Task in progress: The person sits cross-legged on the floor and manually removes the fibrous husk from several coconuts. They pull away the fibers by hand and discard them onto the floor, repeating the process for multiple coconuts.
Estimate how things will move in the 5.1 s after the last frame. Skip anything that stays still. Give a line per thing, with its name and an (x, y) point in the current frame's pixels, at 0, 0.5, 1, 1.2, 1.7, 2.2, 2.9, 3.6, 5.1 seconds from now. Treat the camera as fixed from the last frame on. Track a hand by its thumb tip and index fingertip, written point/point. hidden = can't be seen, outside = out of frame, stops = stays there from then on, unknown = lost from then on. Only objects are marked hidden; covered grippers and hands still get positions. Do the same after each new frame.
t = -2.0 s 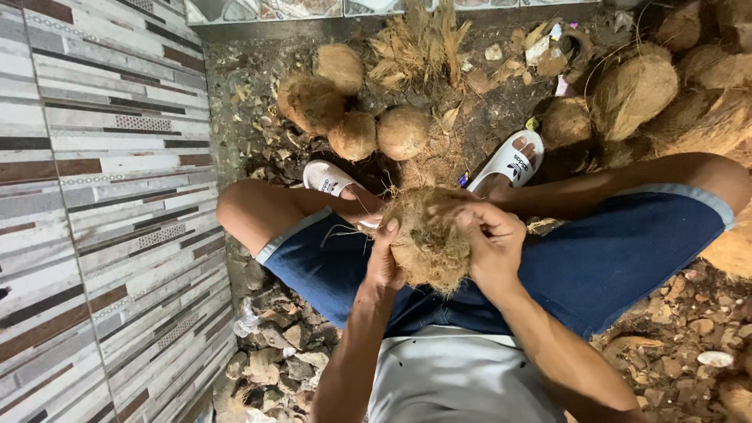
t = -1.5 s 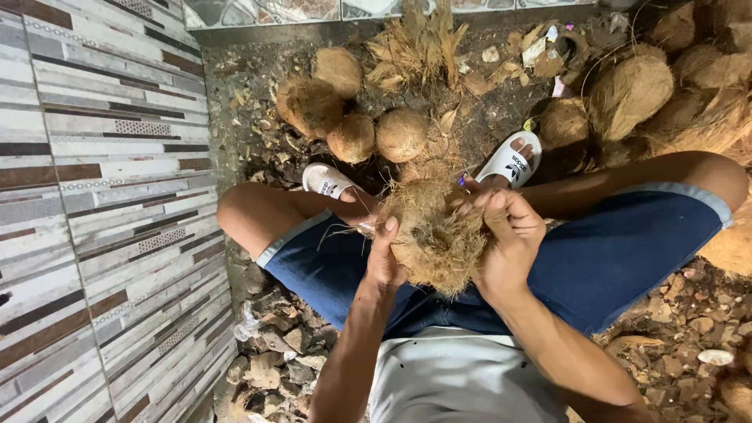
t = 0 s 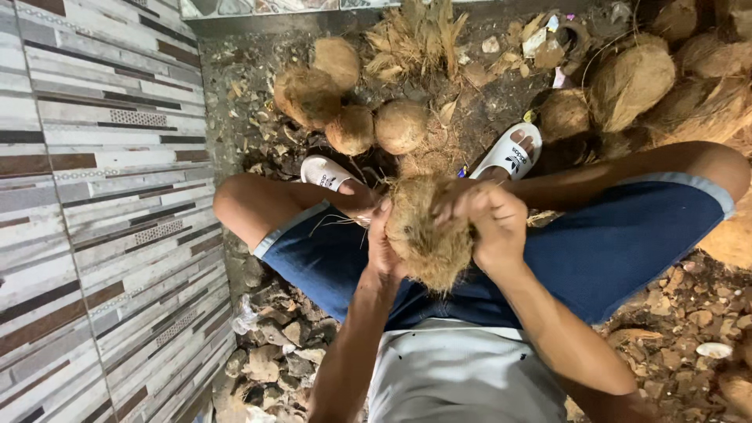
fibrous brown coconut: (429, 230) (435, 228) (420, 230) (422, 236) (431, 239) (422, 237) (425, 227) (418, 222) (405, 226)
tuft of coconut fibers: hidden (489, 216) (476, 218) (469, 226) (497, 210) (467, 226) (474, 206) (471, 208) (513, 129)
left hand: (394, 199)/(423, 193) (402, 213)/(425, 187) (383, 187)/(408, 186) (390, 189)/(416, 190) (399, 200)/(415, 195) (396, 201)/(408, 194) (396, 193)/(410, 184) (390, 185)/(411, 178) (376, 187)/(415, 188)
right hand: (473, 201)/(451, 221) (529, 193)/(498, 212) (459, 236)/(447, 218) (443, 230)/(432, 228) (486, 198)/(470, 216) (436, 243)/(431, 233) (465, 231)/(445, 187) (469, 203)/(455, 198) (514, 155)/(485, 182)

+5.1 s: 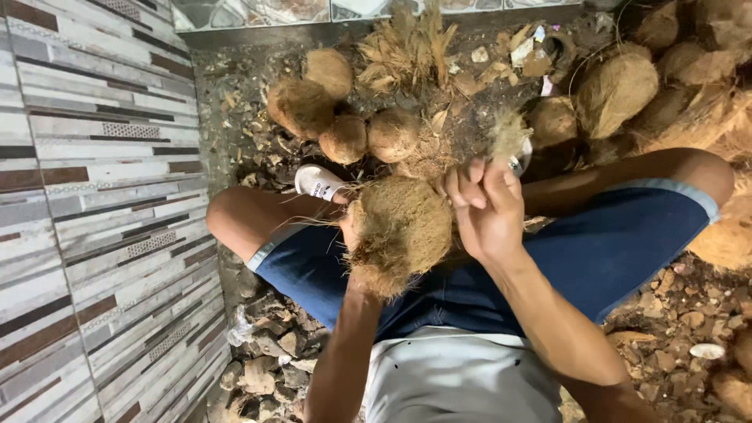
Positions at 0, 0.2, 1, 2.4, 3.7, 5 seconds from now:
fibrous brown coconut: (401, 233) (400, 237) (399, 236) (370, 216) (410, 264) (406, 283)
tuft of coconut fibers: (505, 139) (504, 142) (499, 128) (470, 136) (431, 92) (409, 34)
left hand: (372, 195)/(410, 195) (365, 197)/(404, 199) (358, 207)/(386, 194) (326, 196)/(355, 188) (365, 216)/(375, 199) (339, 203)/(353, 211)
right hand: (506, 164)/(479, 191) (505, 162)/(477, 185) (504, 148)/(475, 165) (473, 146)/(471, 133) (437, 99)/(438, 94) (383, 66)/(397, 20)

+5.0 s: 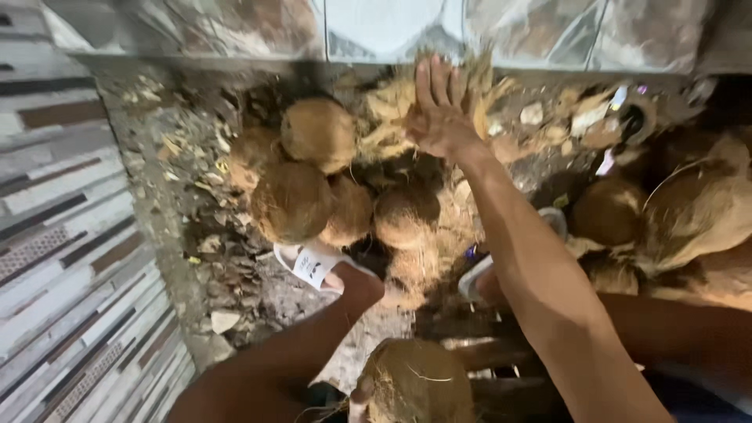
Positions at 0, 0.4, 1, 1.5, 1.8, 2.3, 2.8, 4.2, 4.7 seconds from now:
fibrous brown coconut: (414, 385) (424, 394) (437, 416) outside outside outside outside outside outside
left hand: (330, 275)/(346, 276) (374, 370)/(398, 341) (375, 415)/(413, 361) outside/(434, 397) outside/(439, 391) outside/(418, 367) outside/(448, 386) outside/(448, 408) outside/(410, 363)
right hand: (397, 126)/(423, 60) (470, 257)/(461, 202) outside outside outside outside outside outside outside

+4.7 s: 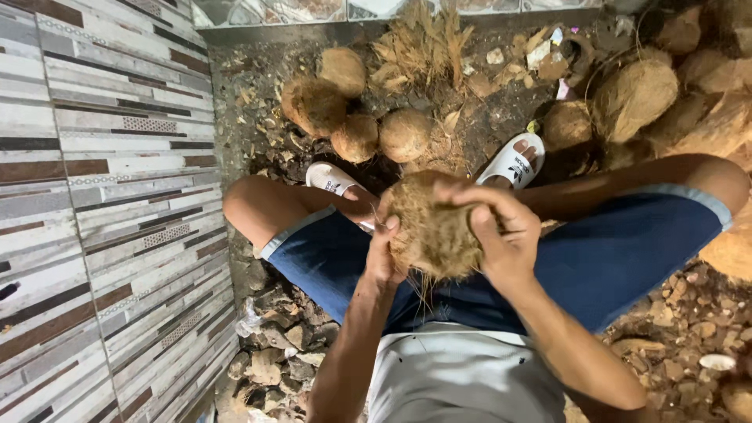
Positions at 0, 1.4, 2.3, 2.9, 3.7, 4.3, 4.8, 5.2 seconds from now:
fibrous brown coconut: (434, 224) (437, 236) (422, 230) (435, 226) (421, 224) (419, 219) (425, 227) (435, 230)
left hand: (396, 215)/(393, 188) (414, 229)/(420, 206) (401, 211)/(391, 186) (386, 208)/(404, 182) (387, 208)/(384, 183) (393, 209)/(386, 182) (397, 212)/(404, 205) (402, 210)/(424, 199)
right hand: (473, 214)/(455, 209) (468, 206)/(453, 246) (451, 204)/(429, 223) (482, 197)/(452, 227) (459, 245)/(442, 205) (453, 214)/(449, 200) (453, 228)/(433, 230) (496, 212)/(471, 243)

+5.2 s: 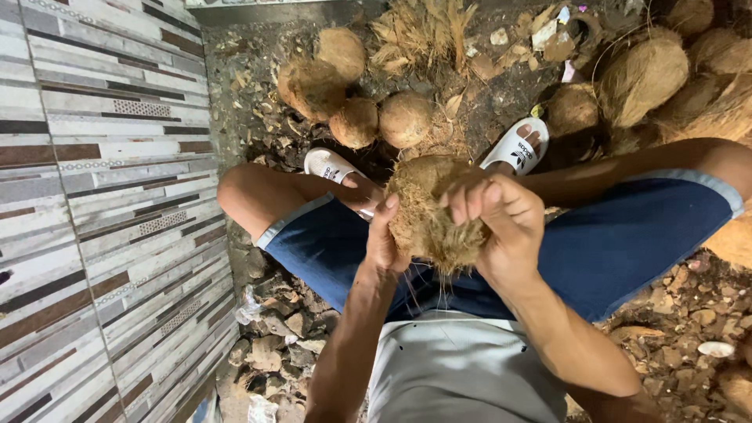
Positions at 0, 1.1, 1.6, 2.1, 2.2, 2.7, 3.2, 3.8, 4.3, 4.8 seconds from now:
fibrous brown coconut: (435, 213) (439, 234) (443, 222) (448, 214) (444, 210) (447, 206) (443, 210) (437, 223) (437, 225) (439, 243)
tuft of coconut fibers: hidden (480, 235) (502, 214) (507, 230) (498, 236) (511, 215) (501, 200) (494, 200) (504, 186) (574, 130)
left hand: (401, 193)/(423, 182) (412, 208)/(419, 198) (418, 192)/(421, 179) (415, 190)/(418, 175) (414, 192)/(413, 175) (419, 189)/(422, 177) (409, 188)/(416, 173) (403, 197)/(415, 185) (409, 209)/(413, 177) (406, 244)/(426, 204)
right hand: (499, 192)/(472, 225) (434, 253)/(430, 251) (502, 195)/(491, 211) (479, 253)/(464, 204) (460, 257)/(444, 209) (484, 195)/(469, 208) (463, 201)/(458, 188) (463, 197)/(456, 213) (497, 174)/(469, 189) (597, 111)/(564, 132)

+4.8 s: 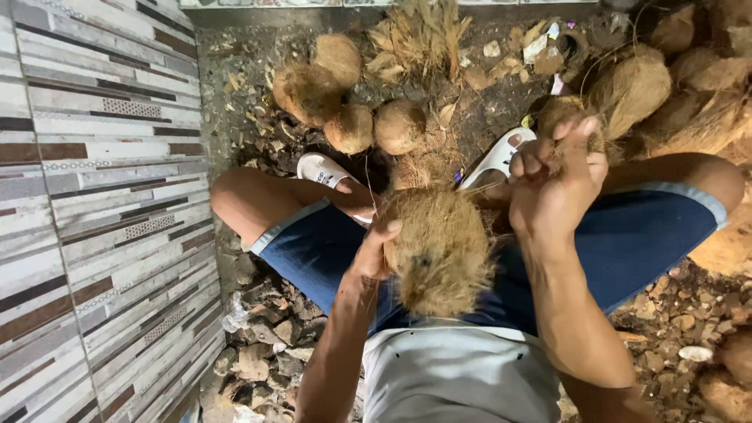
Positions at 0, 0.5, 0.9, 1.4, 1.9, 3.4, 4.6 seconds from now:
fibrous brown coconut: (438, 249) (396, 250) (374, 195) (384, 205) (383, 222) (387, 215) (445, 247)
tuft of coconut fibers: (573, 141) (694, 69) (535, 107) (464, 119) (463, 75) (436, 19) hidden
left hand: (406, 250)/(425, 210) (361, 227)/(395, 204) (323, 180)/(338, 168) (346, 185)/(361, 180) (350, 210)/(365, 204) (351, 195)/(365, 202) (412, 217)/(394, 202)
right hand: (595, 124)/(563, 142) (742, 41)/(704, 62) (514, 102)/(498, 103) (459, 115)/(458, 118) (463, 80)/(461, 68) (433, 40)/(458, 11) (465, 271)/(451, 234)

